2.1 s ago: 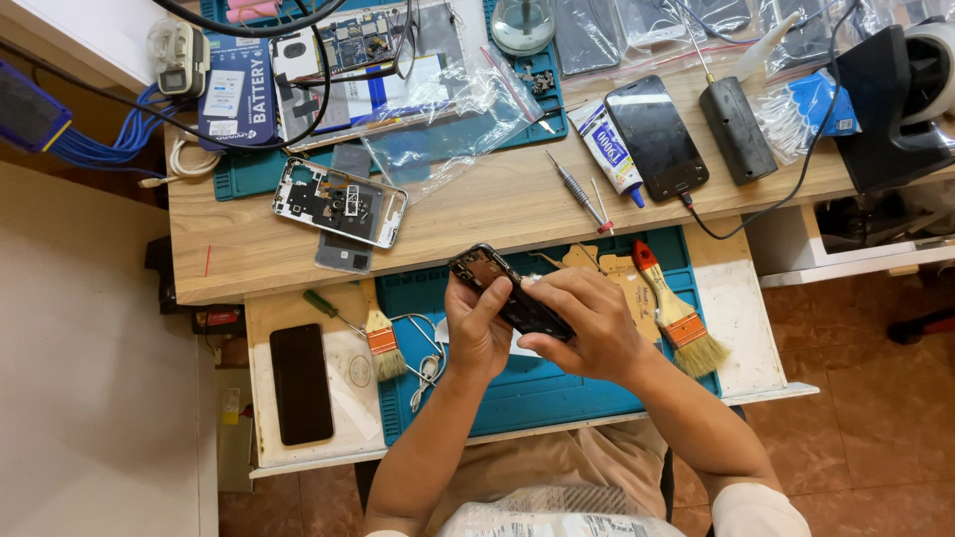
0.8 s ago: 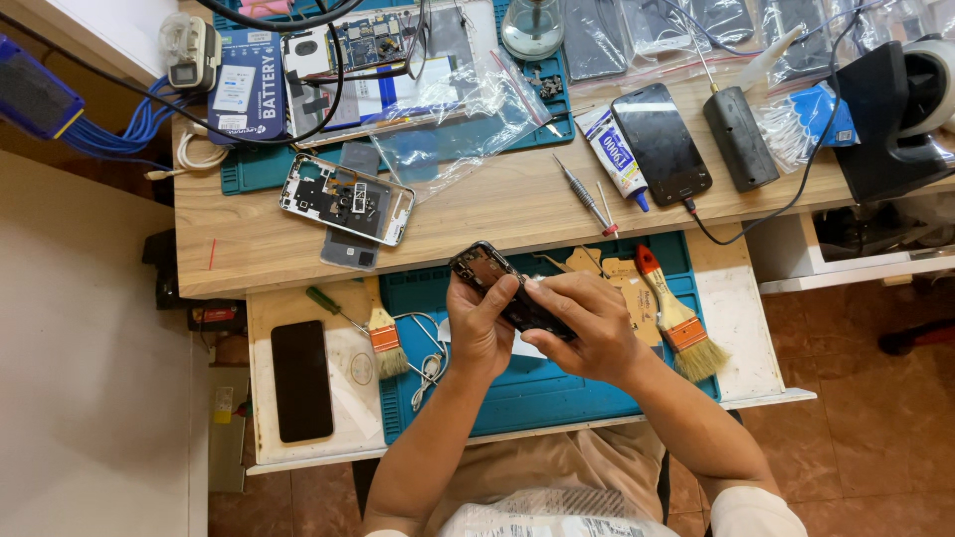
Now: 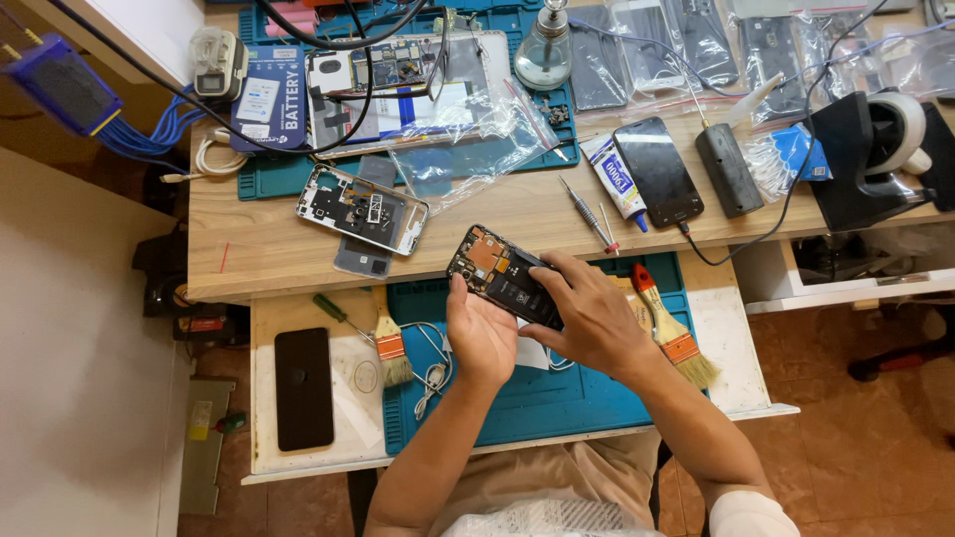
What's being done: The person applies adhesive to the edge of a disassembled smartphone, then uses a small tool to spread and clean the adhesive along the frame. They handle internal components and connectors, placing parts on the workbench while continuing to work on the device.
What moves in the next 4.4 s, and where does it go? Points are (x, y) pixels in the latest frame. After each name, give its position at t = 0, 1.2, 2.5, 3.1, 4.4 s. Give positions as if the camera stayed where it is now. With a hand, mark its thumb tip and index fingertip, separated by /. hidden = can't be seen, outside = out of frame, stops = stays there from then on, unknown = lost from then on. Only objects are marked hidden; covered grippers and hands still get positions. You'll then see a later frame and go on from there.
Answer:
opened black smartphone with exposed battery: (509, 277) (526, 235) (521, 227) stops
silver phone midframe: (361, 209) (361, 209) (361, 209) (357, 209) (420, 224)
left hand: (452, 273)/(482, 241) (443, 284)/(445, 265) (440, 280)/(448, 259) (410, 284)/(436, 265) (417, 285)/(452, 267)
right hand: (526, 325)/(532, 268) (534, 276)/(547, 236) (523, 273)/(538, 226) (394, 262)/(404, 211) (464, 275)/(472, 214)

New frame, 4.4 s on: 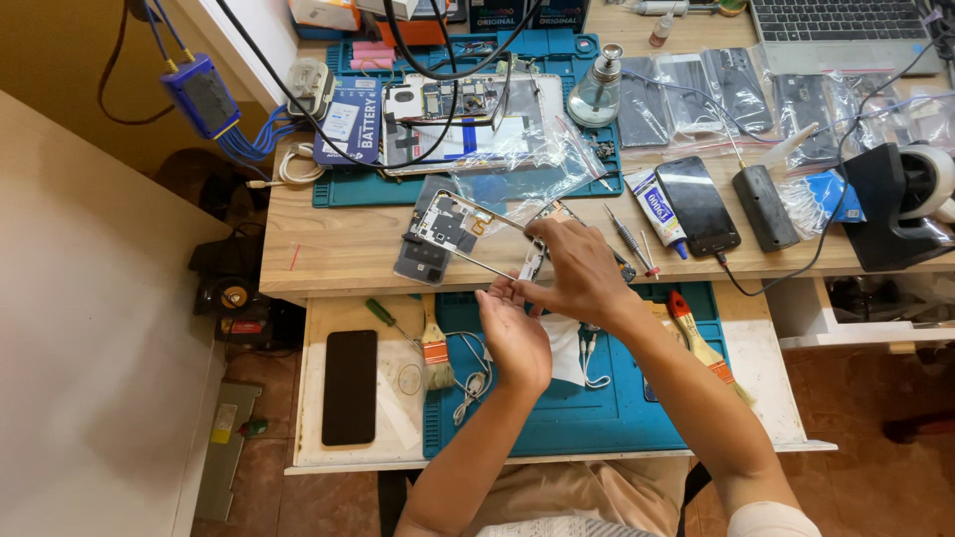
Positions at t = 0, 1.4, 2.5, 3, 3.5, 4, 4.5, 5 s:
silver phone midframe: (477, 239) (545, 268) (452, 269) (401, 288) (402, 289) stops
left hand: (475, 292)/(506, 279) (477, 279)/(495, 255) (439, 280)/(442, 254) (377, 292)/(386, 271) (377, 294)/(389, 270) (381, 293)/(393, 273) stops
right hand: (518, 286)/(530, 230) (580, 321)/(594, 266) (546, 264)/(550, 256) (444, 228)/(449, 232) (448, 231)/(445, 235) (445, 232)/(446, 234) (446, 236)/(442, 231) (450, 238)/(440, 235)

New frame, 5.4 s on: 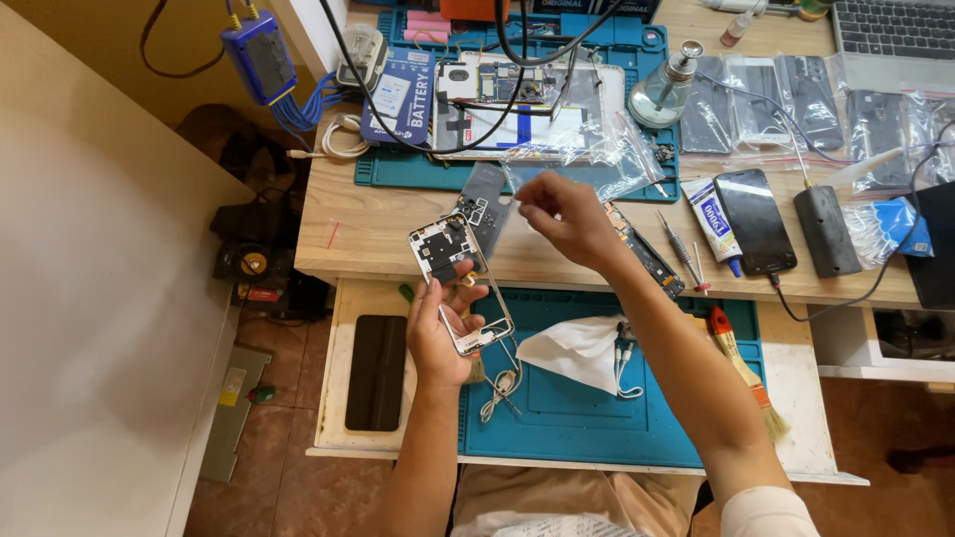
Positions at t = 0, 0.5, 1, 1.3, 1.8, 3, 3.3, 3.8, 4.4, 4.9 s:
silver phone midframe: (461, 283) (546, 260) (577, 280) (590, 300) (574, 282) (587, 291) stops
left hand: (433, 282)/(448, 265) (532, 256)/(540, 235) (570, 283)/(568, 253) (569, 289)/(577, 262) (560, 300)/(567, 289) (593, 310)/(595, 310) stops
right hand: (523, 209)/(521, 201) (627, 280)/(625, 269) (637, 297)/(639, 290) (629, 304)/(642, 286) (624, 304)/(641, 292) (606, 315)/(634, 284) (606, 318)/(634, 288) (606, 319)/(633, 284) (604, 320)/(635, 275) (603, 320)/(633, 273)

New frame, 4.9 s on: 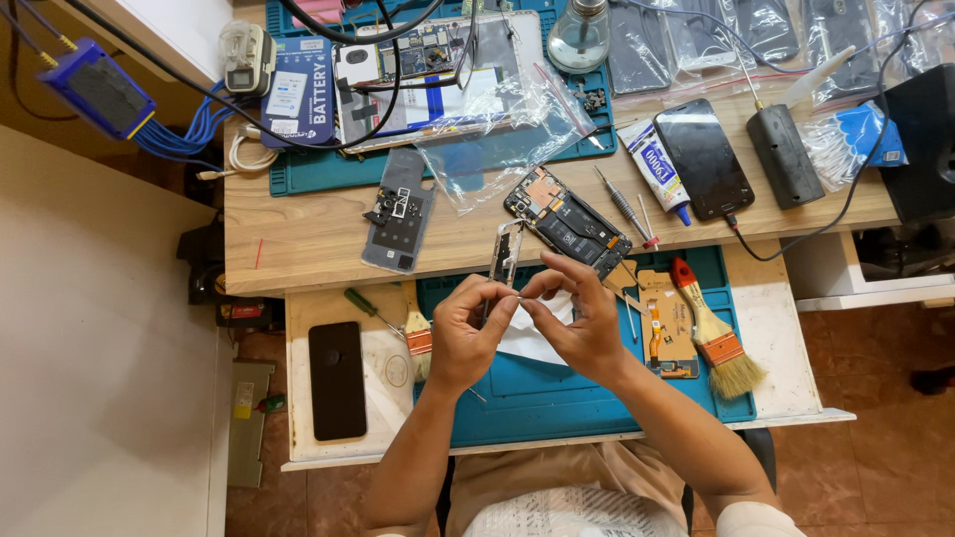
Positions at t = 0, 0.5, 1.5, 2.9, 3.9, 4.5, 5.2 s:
silver phone midframe: (503, 272) (506, 273) (513, 295) (499, 272) (497, 271) (524, 281) (524, 311)
left hand: (511, 294)/(517, 293) (509, 294)/(518, 292) (498, 294)/(518, 299) (515, 297)/(519, 299) (518, 300)/(521, 300) (508, 300)/(500, 281) (501, 290)/(507, 283)
right hand: (525, 302)/(544, 249) (529, 299)/(547, 244) (538, 295)/(558, 239) (530, 302)/(541, 239) (528, 301)/(522, 302) (554, 275)/(553, 276) (562, 272)/(558, 269)

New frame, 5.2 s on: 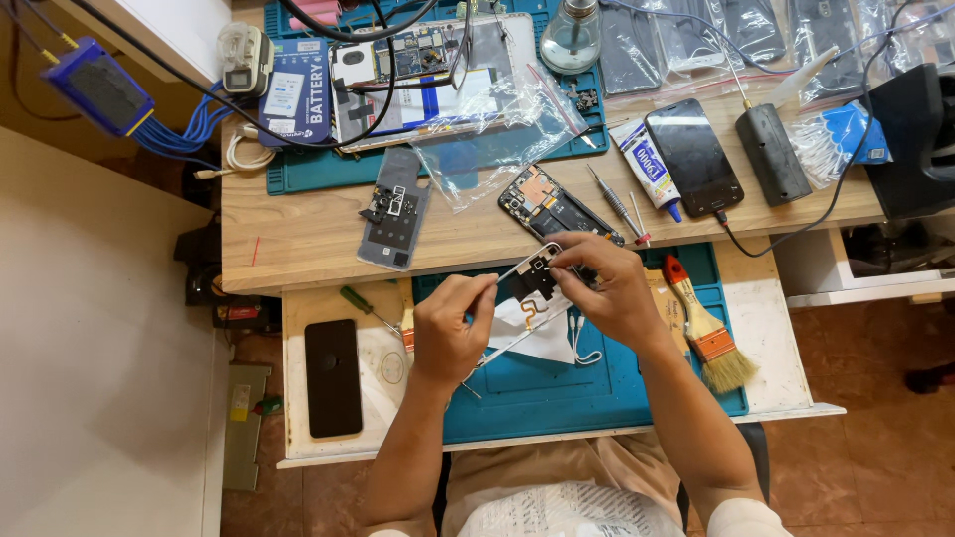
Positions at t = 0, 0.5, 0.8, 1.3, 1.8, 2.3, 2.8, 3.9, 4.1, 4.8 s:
silver phone midframe: (518, 306) (516, 320) (517, 321) (517, 322) (493, 298) (476, 291) (482, 296) (488, 295) (487, 295) (505, 320)
white face mask: (537, 331) (537, 331) (537, 331) (537, 331) (537, 331) (512, 332) (512, 343) stops
left hand: (494, 285)/(501, 279) (504, 289)/(516, 279) (505, 293)/(519, 280) (508, 294)/(522, 282) (460, 282)/(471, 270) (438, 276)/(447, 262) (445, 278)/(454, 261) (452, 279)/(460, 264) (452, 278)/(461, 263) (490, 295)/(496, 272)
right hand: (554, 268)/(551, 264) (532, 288)/(531, 289) (531, 287)/(529, 288) (530, 286)/(532, 288) (572, 253)/(568, 255) (540, 333)/(539, 330) (530, 297)/(535, 302) (535, 297)/(537, 296) (532, 306)/(531, 297) (528, 294)/(521, 283)

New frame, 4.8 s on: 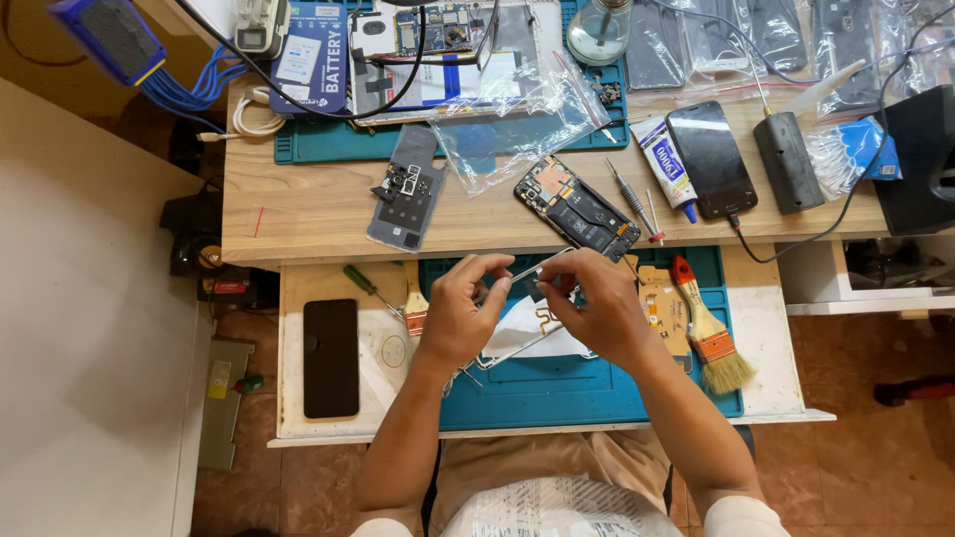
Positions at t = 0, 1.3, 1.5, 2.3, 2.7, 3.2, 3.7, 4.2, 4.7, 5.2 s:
silver phone midframe: (521, 306) (520, 303) (521, 302) (523, 302) (524, 305) (523, 304) (520, 308) (529, 324) (524, 322) (523, 318)
left hand: (506, 280)/(514, 257) (512, 282)/(518, 283) (512, 282)/(518, 281) (505, 286)/(514, 271) (510, 283)/(526, 268) (510, 282)/(526, 268) (508, 282)/(525, 269) (513, 293)/(529, 282) (507, 295)/(524, 279) (494, 294)/(507, 272)
right hand: (545, 281)/(541, 269) (532, 279)/(531, 280) (528, 283)/(525, 282) (539, 273)/(538, 276) (535, 270)/(537, 274) (535, 270)/(537, 275) (535, 267)/(537, 275) (536, 283)/(541, 285) (528, 283)/(532, 281) (473, 211)/(483, 211)

